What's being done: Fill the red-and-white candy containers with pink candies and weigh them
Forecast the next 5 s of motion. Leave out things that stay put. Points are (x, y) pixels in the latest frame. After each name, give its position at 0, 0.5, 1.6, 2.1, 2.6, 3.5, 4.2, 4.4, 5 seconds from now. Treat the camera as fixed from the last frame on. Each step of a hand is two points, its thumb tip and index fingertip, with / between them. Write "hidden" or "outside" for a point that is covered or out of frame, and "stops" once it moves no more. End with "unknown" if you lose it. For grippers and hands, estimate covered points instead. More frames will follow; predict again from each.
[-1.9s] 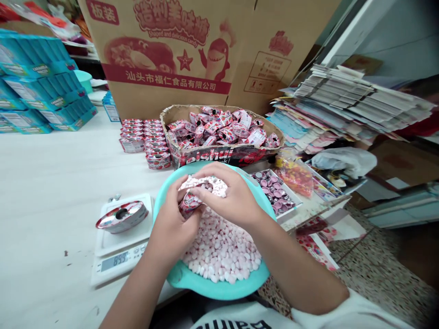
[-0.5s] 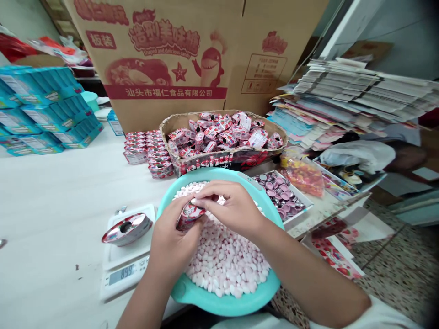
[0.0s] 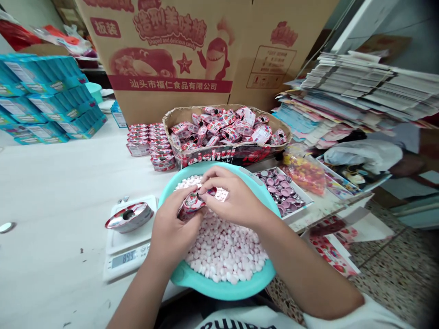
red-and-white candy container: (129, 218) (129, 218) (129, 218) (129, 218) (158, 197) (126, 213) (122, 212) (122, 212) (135, 161)
red-and-white candy container: (193, 203) (197, 200) (215, 180) stops
left hand: (198, 208)/(198, 188) (201, 207)/(193, 187) (200, 259)/(203, 262) (128, 230)/(111, 203) (141, 210)/(148, 193) (119, 222)/(113, 209) (205, 250)/(206, 253) (180, 233)/(182, 223) (131, 165)/(134, 155)
right hand: (204, 194)/(200, 199) (199, 210)/(190, 189) (208, 182)/(214, 174) (205, 185)/(212, 176) (208, 185)/(211, 175) (207, 187)/(210, 177) (205, 186)/(211, 177) (206, 186)/(211, 176) (208, 183)/(209, 177)

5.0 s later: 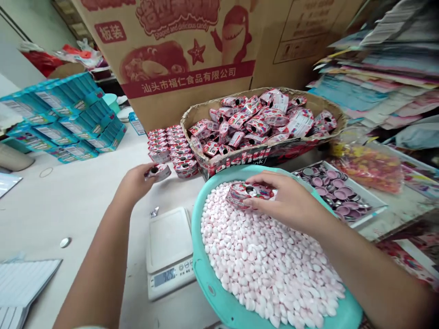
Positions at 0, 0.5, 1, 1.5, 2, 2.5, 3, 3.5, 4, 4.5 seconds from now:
red-and-white candy container: (158, 172) (160, 163) stops
red-and-white candy container: (250, 195) (245, 196) (148, 222) (154, 224) stops
red-and-white candy container: hidden hidden hidden (234, 139) (261, 125) (219, 224) (229, 215) (225, 216) (257, 231) (259, 238)
handful of pink candies: hidden hidden hidden hidden hidden hidden hidden (266, 227) (289, 193) (278, 211)
left hand: (156, 177)/(157, 166) (184, 183)/(174, 153) (158, 226)/(144, 208) (61, 290)/outside (149, 314)/outside (234, 238)/(226, 214) (235, 223)/(230, 202) (230, 223)/(224, 200) (261, 242)/(254, 220) (254, 245)/(254, 226)
right hand: (246, 198)/(245, 189) (241, 206)/(237, 189) (256, 185)/(252, 175) (236, 150)/(229, 143) (263, 132)/(257, 124) (252, 227)/(241, 199) (265, 289)/(243, 235) (256, 243)/(255, 234) (276, 178)/(281, 174) (275, 188)/(280, 189)

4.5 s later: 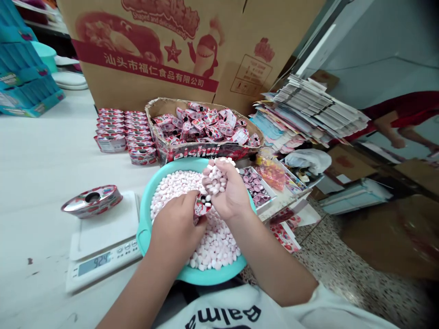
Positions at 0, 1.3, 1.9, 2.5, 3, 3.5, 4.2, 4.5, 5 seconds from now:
red-and-white candy container: (201, 207) (199, 203) (198, 205) (196, 202) (191, 204) stops
handful of pink candies: (215, 178) (211, 184) (205, 184) hidden hidden hidden hidden hidden hidden
left hand: (196, 213)/(199, 198) (195, 211)/(196, 195) (194, 212)/(198, 192) (193, 209)/(196, 191) (188, 209)/(193, 189) (184, 211)/(192, 189) (186, 212)/(195, 191) (189, 208)/(195, 190) (189, 209)/(190, 186)
right hand: (215, 161)/(219, 164) (230, 154)/(222, 170) (228, 158)/(214, 181) (226, 166)/(211, 198) (201, 197)/(191, 194) (193, 207)/(190, 201) (195, 205)/(196, 198) (201, 198)/(198, 194) (201, 198)/(195, 194)

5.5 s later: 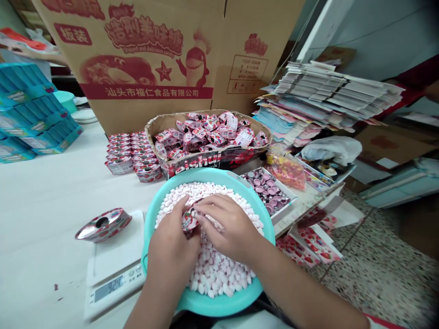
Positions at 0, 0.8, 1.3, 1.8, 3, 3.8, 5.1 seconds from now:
red-and-white candy container: (104, 226) (104, 226) (104, 226) (104, 226) (104, 226) (104, 226) (138, 209)
red-and-white candy container: (190, 220) (191, 223) (207, 203) (211, 196) (200, 204) (193, 210) (215, 200)
left hand: (190, 226)/(187, 197) (199, 227)/(190, 205) (172, 219)/(157, 192) (157, 213)/(160, 195) (165, 218)/(169, 203) (74, 217)/(67, 196) (132, 219)/(142, 195)
right hand: (201, 218)/(189, 214) (201, 219)/(195, 198) (208, 207)/(210, 184) (212, 197)/(214, 183) (204, 205)/(205, 198) (198, 215)/(210, 216) (212, 202)/(218, 198)

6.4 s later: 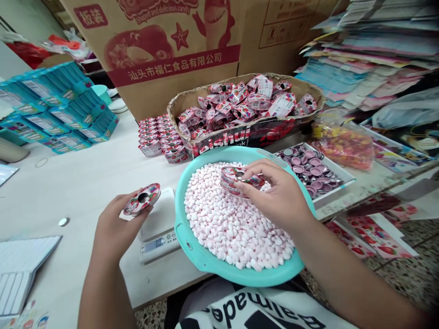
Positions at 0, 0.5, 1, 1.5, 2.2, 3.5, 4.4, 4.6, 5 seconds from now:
red-and-white candy container: (141, 201) (143, 200) (143, 200) (143, 200) (146, 201) (150, 199) (146, 200) (146, 201) (149, 158)
red-and-white candy container: (240, 181) (235, 181) (232, 184) (230, 183) (229, 184) (238, 185) (231, 179) (230, 179) (234, 178)
left hand: (149, 204)/(145, 192) (114, 213)/(119, 193) (91, 209)/(105, 191) (123, 207)/(128, 190) (149, 206)/(141, 194) (142, 199)/(144, 198) (108, 202)/(108, 197) (146, 210)/(139, 191) (147, 165)/(145, 155)
right hand: (236, 182)/(243, 182) (235, 182)/(244, 179) (230, 185)/(239, 180) (229, 184)/(237, 179) (229, 186)/(236, 180) (236, 183)/(244, 181) (230, 179)/(237, 174) (230, 181)/(236, 175) (236, 178)/(242, 175)

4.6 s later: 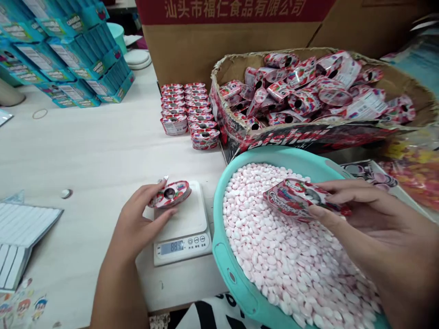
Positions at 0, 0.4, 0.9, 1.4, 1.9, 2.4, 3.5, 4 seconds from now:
red-and-white candy container: (170, 196) (175, 138) (178, 132) stops
red-and-white candy container: (303, 200) (310, 200) (327, 206) (187, 207) (170, 197) (170, 197) (230, 195) (226, 192)
left hand: (169, 207)/(164, 182) (172, 146)/(171, 133) (215, 156)/(208, 122) (190, 216)/(180, 183) (131, 226)/(126, 178) (65, 227)/(90, 193) (209, 205)/(228, 196) (210, 207)/(234, 211)
right hand: (313, 207)/(329, 203) (322, 205)/(335, 203) (340, 216)/(359, 214) (339, 258)/(318, 223) (284, 246)/(269, 225) (278, 229)/(276, 227) (300, 231)/(291, 229) (303, 233)/(292, 230)

